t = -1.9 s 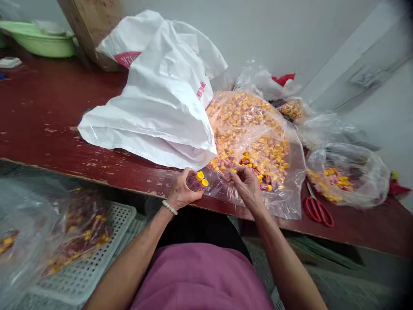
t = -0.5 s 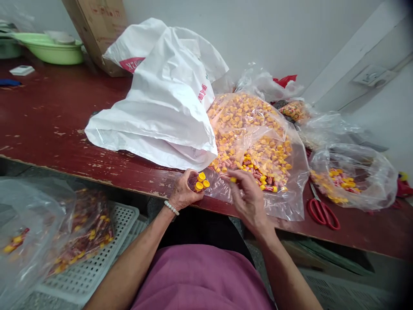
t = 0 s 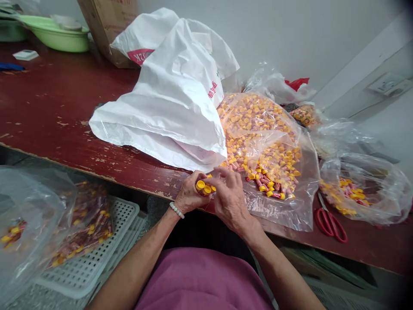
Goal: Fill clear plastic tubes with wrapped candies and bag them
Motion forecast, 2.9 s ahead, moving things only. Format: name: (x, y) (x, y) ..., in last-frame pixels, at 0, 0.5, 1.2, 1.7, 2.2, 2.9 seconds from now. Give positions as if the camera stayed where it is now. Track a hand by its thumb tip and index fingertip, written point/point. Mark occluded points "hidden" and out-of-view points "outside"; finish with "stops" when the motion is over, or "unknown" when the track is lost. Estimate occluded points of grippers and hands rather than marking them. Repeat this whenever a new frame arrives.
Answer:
bundle of clear tubes filled with yellow-topped candies: (205, 186) (207, 184) (206, 183) (202, 182) (199, 185) (170, 213)
left hand: (210, 193)/(206, 182) (210, 193)/(206, 179) (211, 193)/(207, 180) (211, 192)/(205, 183) (212, 201)/(207, 183) (179, 219)/(180, 204)
right hand: (216, 189)/(204, 181) (259, 180)/(251, 175) (208, 176)/(206, 171) (206, 184)/(200, 178) (196, 217)/(206, 172) (168, 227)/(167, 186)

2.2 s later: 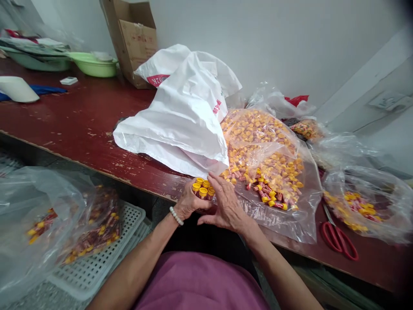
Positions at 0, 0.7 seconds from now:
bundle of clear tubes filled with yellow-topped candies: (203, 189) (176, 211)
left hand: (214, 204)/(210, 188) (185, 217)/(185, 204)
right hand: (199, 219)/(209, 177) (174, 225)/(176, 188)

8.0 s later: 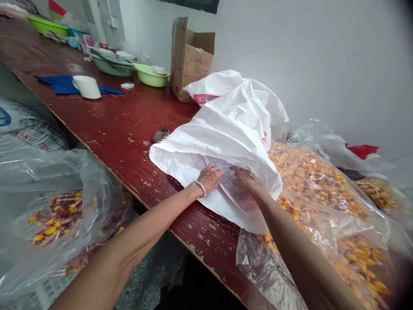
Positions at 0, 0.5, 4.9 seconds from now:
large white sack with red print: (225, 146) (226, 146) (216, 155)
left hand: (217, 177)/(223, 177) (222, 178)/(225, 179) (188, 219)/(188, 213)

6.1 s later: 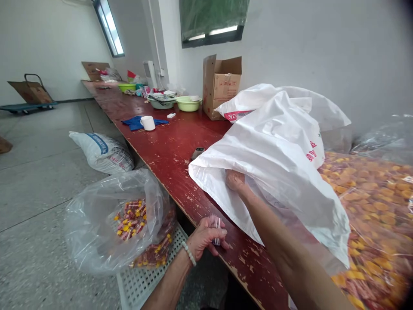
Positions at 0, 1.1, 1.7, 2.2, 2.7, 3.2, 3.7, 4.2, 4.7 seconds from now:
bundle of mostly empty clear plastic tubes: (216, 231) (216, 230) (226, 224) (243, 234) (240, 238) (233, 230) (248, 250) (249, 247) (248, 240)
large white sack with red print: hidden (280, 166) (267, 163) stops
left hand: (227, 233)/(224, 227) (229, 232)/(224, 229) (238, 227)/(235, 213) (252, 241)/(247, 222) (255, 248)/(244, 225) (250, 243)/(238, 223) (262, 267)/(255, 242) (266, 269)/(258, 228) (264, 264)/(256, 227)

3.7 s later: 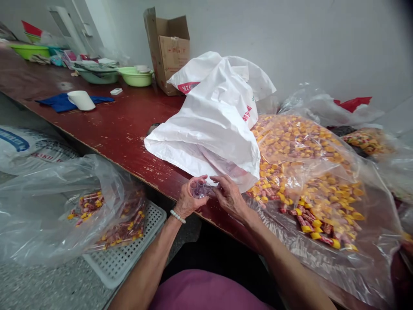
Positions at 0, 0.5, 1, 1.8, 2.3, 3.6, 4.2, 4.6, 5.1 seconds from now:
bundle of mostly empty clear plastic tubes: (199, 189) (200, 187) (198, 182) (196, 181) (224, 200) (255, 220) (254, 221) (255, 220) (261, 221)
red and yellow wrapped candy: hidden hidden hidden hidden hidden hidden hidden (293, 220) (279, 210)
left hand: (209, 197)/(205, 183) (211, 196)/(207, 174) (209, 193)/(205, 173) (206, 189)/(200, 173) (232, 213)/(226, 182) (274, 244)/(256, 205) (272, 243)/(258, 206) (267, 243)/(261, 208) (268, 242)/(267, 208)
right hand: (217, 189)/(210, 179) (210, 186)/(206, 178) (207, 183)/(202, 175) (201, 156)/(198, 151) (234, 187)/(221, 179) (308, 219)/(303, 212) (302, 228)/(302, 222) (300, 225)/(289, 214) (280, 216)/(278, 201)

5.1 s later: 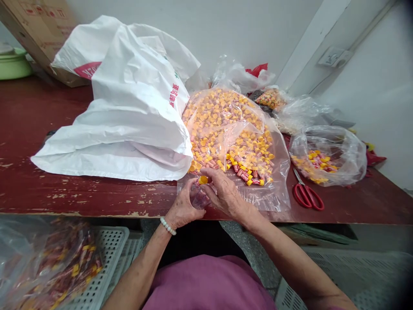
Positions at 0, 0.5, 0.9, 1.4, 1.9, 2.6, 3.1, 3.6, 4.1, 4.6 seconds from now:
red and yellow wrapped candy: (203, 180) (198, 181) (199, 182) (200, 182) (201, 183) (196, 179) (195, 182) (193, 182) (192, 187) (190, 187)
red and yellow wrapped candy: hidden hidden hidden (216, 186) (208, 187) (197, 195) (198, 197) (198, 199) hidden hidden
left hand: (207, 211)/(203, 181) (207, 210)/(200, 183) (208, 210)/(200, 183) (209, 211)/(203, 183) (205, 211)/(203, 184) (206, 205)/(197, 180) (208, 207)/(197, 182) (207, 210)/(196, 184) (210, 218)/(196, 191) (210, 219)/(195, 191)
right hand: (206, 186)/(200, 173) (225, 177)/(214, 172) (245, 180)/(244, 181) (216, 187)/(210, 182) (219, 189)/(208, 185) (223, 188)/(220, 180) (222, 188)/(221, 183) (233, 186)/(227, 182) (233, 186)/(227, 182) (235, 202)/(230, 193)

